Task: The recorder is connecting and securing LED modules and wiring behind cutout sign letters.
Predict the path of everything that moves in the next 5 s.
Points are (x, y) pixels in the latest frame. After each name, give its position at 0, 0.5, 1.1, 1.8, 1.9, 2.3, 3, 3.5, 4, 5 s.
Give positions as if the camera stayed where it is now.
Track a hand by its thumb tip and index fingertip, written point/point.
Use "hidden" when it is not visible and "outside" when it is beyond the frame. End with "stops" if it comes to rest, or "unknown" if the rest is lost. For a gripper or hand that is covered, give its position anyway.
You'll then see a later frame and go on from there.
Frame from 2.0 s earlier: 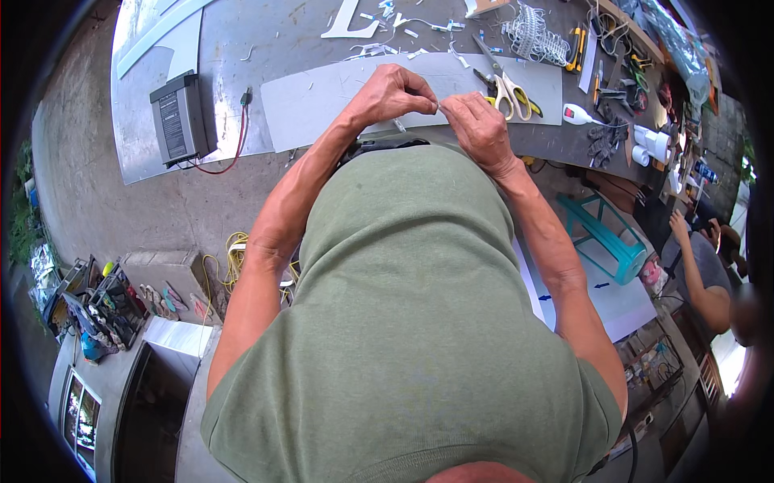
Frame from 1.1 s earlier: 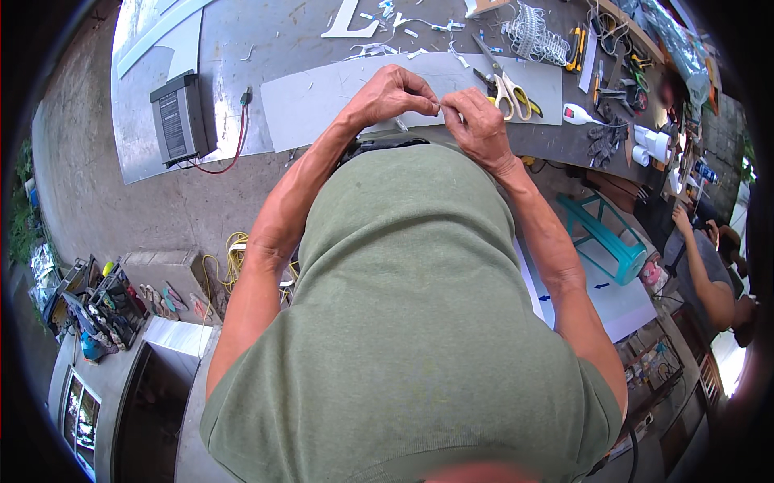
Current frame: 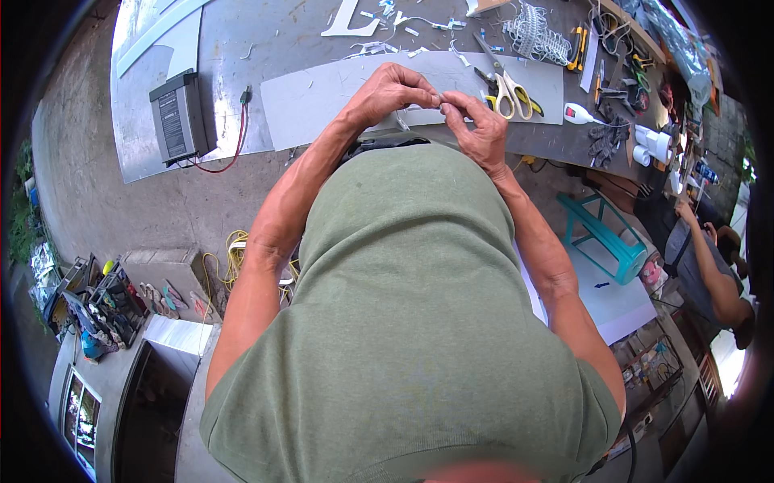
white wired LED module string: (440, 103) (438, 103) (433, 107) (439, 102) (440, 104) (439, 107) (433, 102) (437, 94) (424, 73) (420, 63)
black electrical tape roll: hidden hidden hidden hidden hidden hidden hidden (377, 117) (382, 100) (357, 104)
left hand: (435, 103)/(436, 101) (434, 101)/(436, 101) (432, 109)/(432, 108) (436, 98)/(433, 81) (435, 100)/(432, 82) (435, 104)/(435, 84) (432, 101)/(431, 82) (435, 97)/(441, 75) (393, 96)/(382, 72) (368, 128)/(365, 85)
right hand: (446, 107)/(446, 93) (446, 107)/(443, 95) (442, 116)/(435, 101) (442, 97)/(442, 90) (448, 94)/(442, 92) (444, 100)/(437, 103) (440, 100)/(434, 99) (442, 91)/(440, 90) (453, 58)/(454, 60) (399, 89)/(390, 78)

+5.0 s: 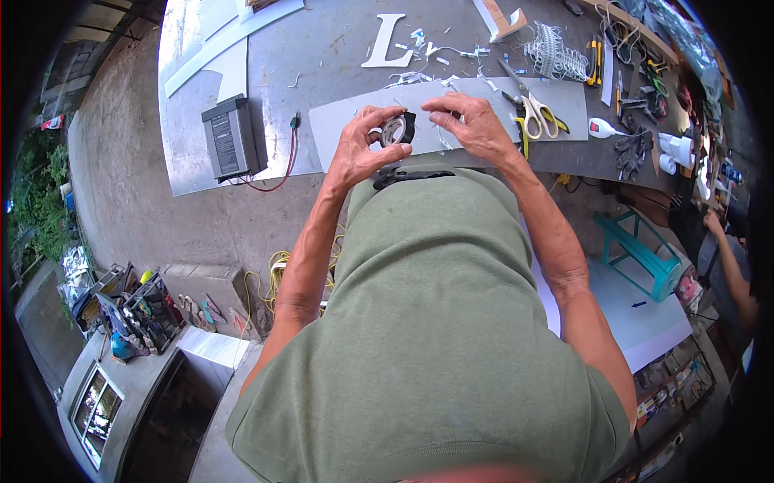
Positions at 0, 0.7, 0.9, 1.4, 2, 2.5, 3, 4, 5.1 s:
black electrical tape roll: (398, 130) (371, 146) (370, 146) (381, 154) (371, 173) (370, 189) (403, 183) (405, 147) (406, 144)
cream-handled scissors: (531, 105) (531, 105) (531, 105) (531, 105) (531, 105) (531, 105) (531, 105) (528, 96) (500, 171)
left hand: (408, 152)/(404, 113) (379, 168)/(372, 112) (377, 173)/(369, 109) (373, 179)/(377, 168) (374, 187)/(373, 178) (385, 204)/(366, 197) (423, 198)/(456, 144) (431, 157)/(453, 106) (421, 177)/(442, 64)
right hand: (434, 116)/(426, 106) (393, 123)/(388, 117) (388, 132)/(387, 129) (403, 137)/(410, 137) (401, 176)/(410, 176) (436, 154)/(436, 157) (472, 118)/(464, 137) (528, 103)/(534, 100) (518, 212)/(508, 177)

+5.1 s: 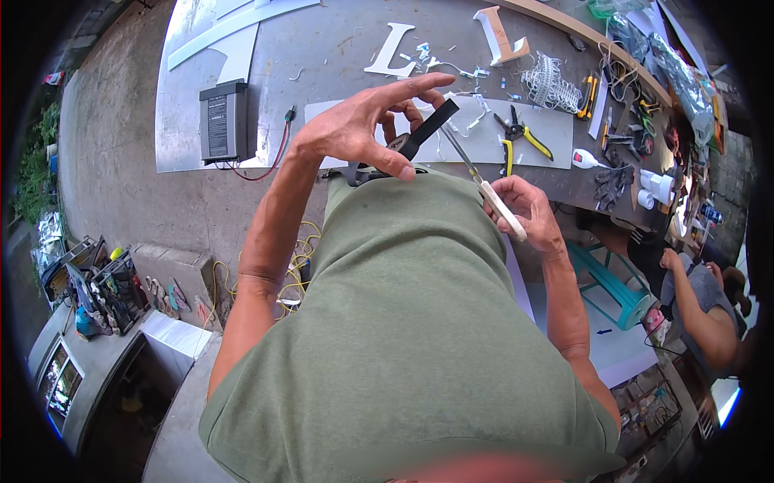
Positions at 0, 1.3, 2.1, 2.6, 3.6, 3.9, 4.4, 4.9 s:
black electrical tape roll: (400, 149) (409, 154) (383, 126) (389, 115) stops
cream-handled scissors: (484, 187) (473, 174) (533, 130) (536, 135) stops
short piece of black tape: hidden hidden hidden (453, 103) (470, 115) (468, 118) (472, 127) (464, 127)
left hand: (410, 182)/(445, 78) (419, 185)/(451, 86) (411, 115)/(380, 77) (446, 103)/(443, 88) (459, 106)/(454, 103) (457, 120)/(453, 119) (457, 127)/(453, 123) (462, 128)/(459, 128)
right hand: (496, 227)/(490, 194) (479, 206)/(482, 185) (532, 145)/(539, 133) (455, 116)/(460, 102) (478, 116)/(476, 116) (478, 121)/(477, 119) (480, 130)/(476, 130) (471, 130)/(469, 124)

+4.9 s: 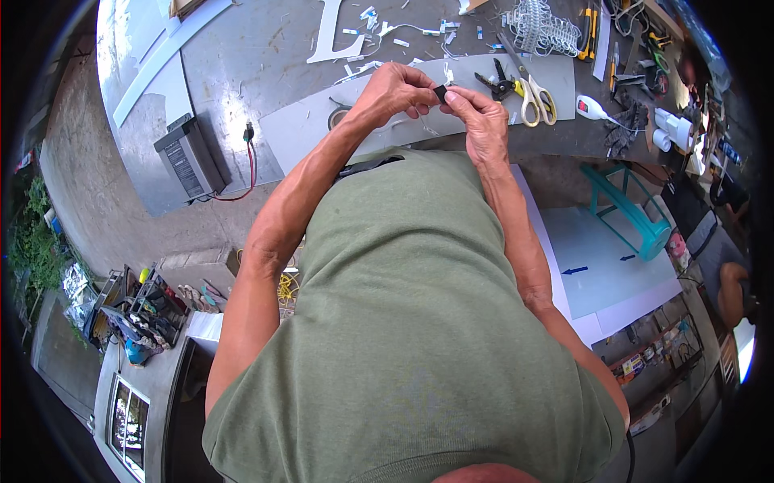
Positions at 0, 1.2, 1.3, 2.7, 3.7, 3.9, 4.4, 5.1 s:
short piece of black tape: (441, 93) (444, 93) (445, 93) (441, 106) (439, 108) (439, 109) (447, 100) (439, 96)
left hand: (439, 96)/(436, 95) (432, 88)/(430, 89) (432, 88)/(430, 89) (432, 105)/(429, 100) (429, 108)/(431, 102) (429, 109)/(431, 101) (428, 103)/(436, 95) (423, 95)/(436, 85)
right hand: (450, 96)/(447, 89) (453, 96)/(450, 92) (454, 97)/(451, 93) (449, 105)/(446, 110) (448, 105)/(446, 109) (448, 105)/(443, 107) (463, 97)/(444, 100) (449, 86)/(439, 94)

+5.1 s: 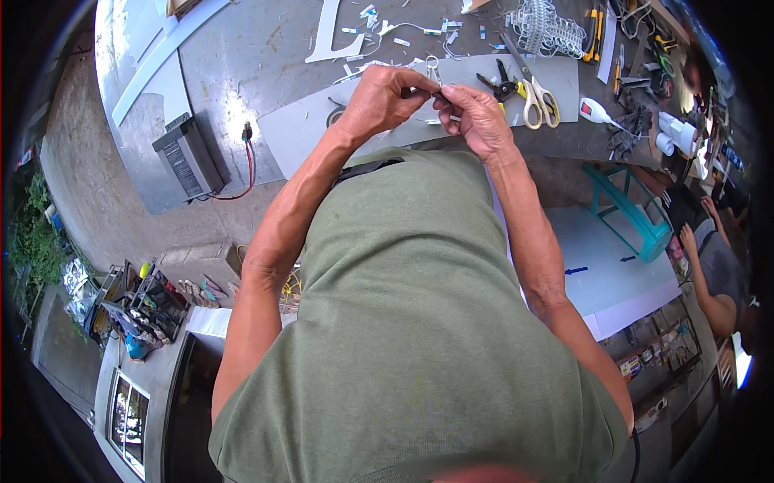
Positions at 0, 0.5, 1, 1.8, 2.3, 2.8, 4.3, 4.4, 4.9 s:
white wired LED module string: (434, 85) (433, 86) (436, 81) (444, 80) (436, 90) (433, 94) (434, 97) (434, 97) (438, 102)
left hand: (424, 95)/(438, 85) (420, 93)/(433, 88) (420, 92)/(433, 87) (418, 91)/(431, 87) (420, 96)/(435, 92) (423, 96)/(436, 90) (429, 104)/(427, 95) (428, 105)/(426, 97) (423, 106)/(421, 100)
right hand: (451, 87)/(440, 94) (452, 82)/(438, 89) (446, 79)/(438, 93) (446, 88)/(442, 67) (442, 77)/(429, 70) (437, 91)/(438, 92) (439, 98)/(441, 102) (439, 99)/(441, 104) (441, 97)/(436, 95)

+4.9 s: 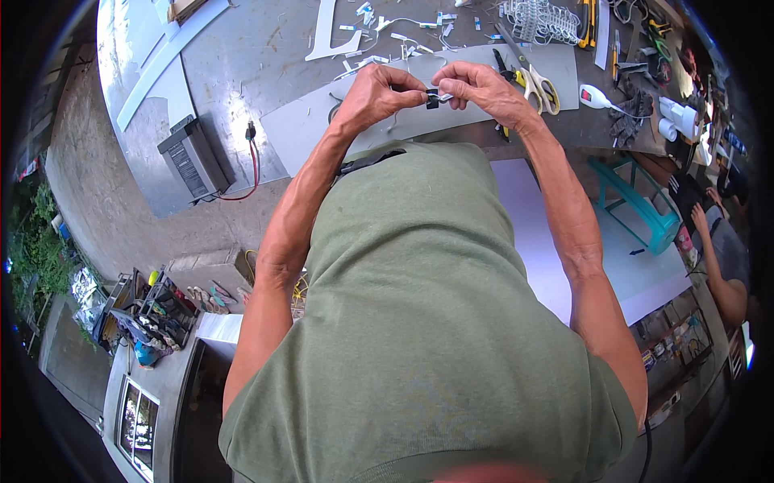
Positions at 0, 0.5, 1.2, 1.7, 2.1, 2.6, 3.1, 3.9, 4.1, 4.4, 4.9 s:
white wired LED module string: (438, 94) (435, 90) (434, 89) (429, 88) (430, 86) (435, 86) (433, 83) (427, 81) (425, 82) (427, 85) (432, 87)
right hand: (440, 89)/(435, 88) (440, 101)/(435, 87) (442, 99)/(436, 91) (445, 97)/(434, 91) (447, 95)/(435, 90) (446, 91)/(439, 82) (437, 88)/(439, 82) (444, 83)/(437, 70) (443, 92)/(436, 76) (438, 97)/(433, 82) (442, 89)/(440, 82)

